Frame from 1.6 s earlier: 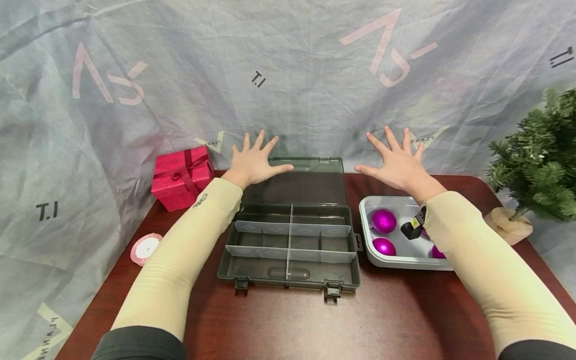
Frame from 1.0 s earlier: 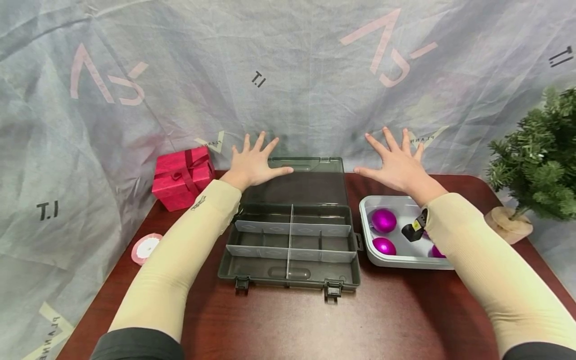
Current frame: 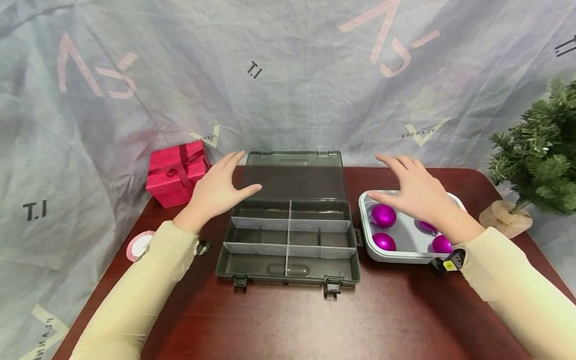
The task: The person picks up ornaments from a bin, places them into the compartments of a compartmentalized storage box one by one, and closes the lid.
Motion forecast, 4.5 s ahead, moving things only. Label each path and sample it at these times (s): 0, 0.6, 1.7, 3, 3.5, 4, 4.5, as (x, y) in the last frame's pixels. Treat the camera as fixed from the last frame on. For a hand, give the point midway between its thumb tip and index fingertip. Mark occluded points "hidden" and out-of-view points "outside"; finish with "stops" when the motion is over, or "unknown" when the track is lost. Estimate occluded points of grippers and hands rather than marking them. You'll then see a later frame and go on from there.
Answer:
magenta ball ornament: (383, 215) (383, 215) (387, 210) (314, 187) (281, 200) (277, 206) (278, 209)
left hand: (256, 170) (232, 207) (232, 226) stops
right hand: (375, 175) (387, 206) (389, 208) (317, 186) (284, 198) (279, 204) (279, 208)

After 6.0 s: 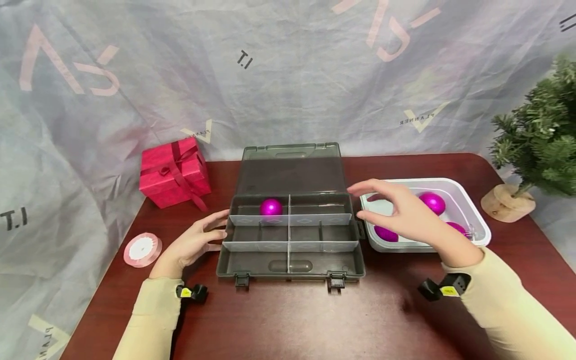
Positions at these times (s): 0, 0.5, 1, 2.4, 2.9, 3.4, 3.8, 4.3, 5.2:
magenta ball ornament: (386, 233) (386, 233) (387, 232) (382, 206) (335, 196) (319, 201) (316, 205) (304, 208) (304, 208)
right hand: (356, 203) (386, 213) (386, 228) (385, 205) (338, 197) (319, 202) (316, 205) (315, 207) (329, 200)

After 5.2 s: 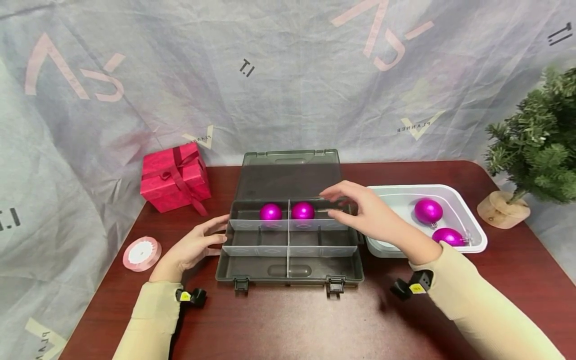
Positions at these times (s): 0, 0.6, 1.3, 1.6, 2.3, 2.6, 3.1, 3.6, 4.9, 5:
magenta ball ornament: (428, 211) (428, 211) (428, 211) (430, 210) (424, 211) (419, 205) (392, 189) (331, 184) (243, 218) (243, 220)
right hand: (328, 204) (396, 182) (437, 190) (432, 196) (423, 205) (419, 200) (393, 187) (333, 184) (242, 218) (242, 220)

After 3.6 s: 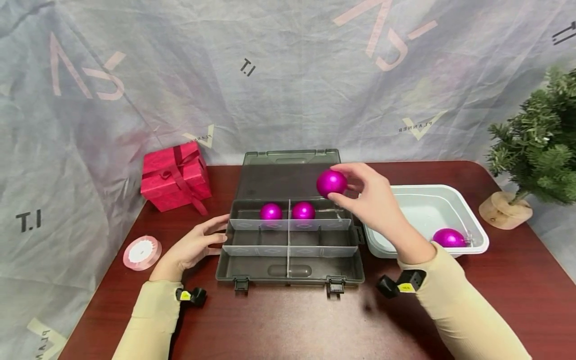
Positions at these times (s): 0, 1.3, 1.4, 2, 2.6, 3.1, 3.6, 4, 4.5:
magenta ball ornament: (331, 184) (243, 217) (243, 220) (240, 235) stops
right hand: (334, 184) (242, 218) (242, 220) (241, 233) (245, 229) (264, 222) (331, 213) (398, 204) (424, 206)

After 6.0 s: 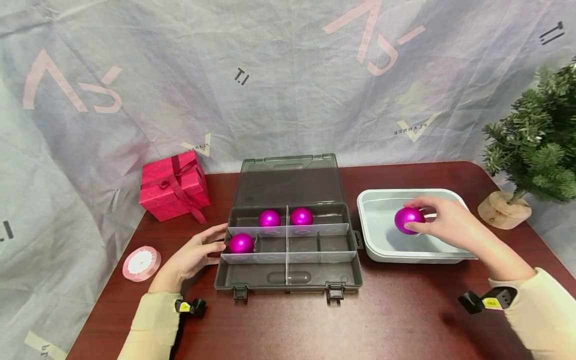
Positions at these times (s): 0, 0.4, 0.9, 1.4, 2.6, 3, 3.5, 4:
magenta ball ornament: (409, 221) (381, 214) (319, 217) (275, 225) (270, 242) stops
left hand: (229, 235) (229, 235) (229, 235) (229, 235) (229, 235) (230, 232) (227, 201) (236, 168)
right hand: (408, 218) (382, 212) (320, 217) (276, 225) (272, 239) (279, 229) (315, 205) (345, 163)

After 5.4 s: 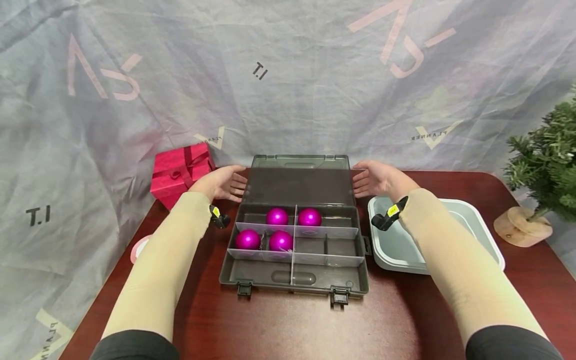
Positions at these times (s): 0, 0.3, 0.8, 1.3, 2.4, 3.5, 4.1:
translucent gray storage box lid: (300, 180) (299, 176) (298, 166) (297, 162) (295, 180) (295, 229) (296, 240)
left hand: (249, 175) (249, 173) (248, 166) (240, 161) (224, 175) (218, 238) (225, 258)
right hand: (358, 174) (357, 170) (360, 162) (366, 151) (375, 176) (376, 254) (372, 276)

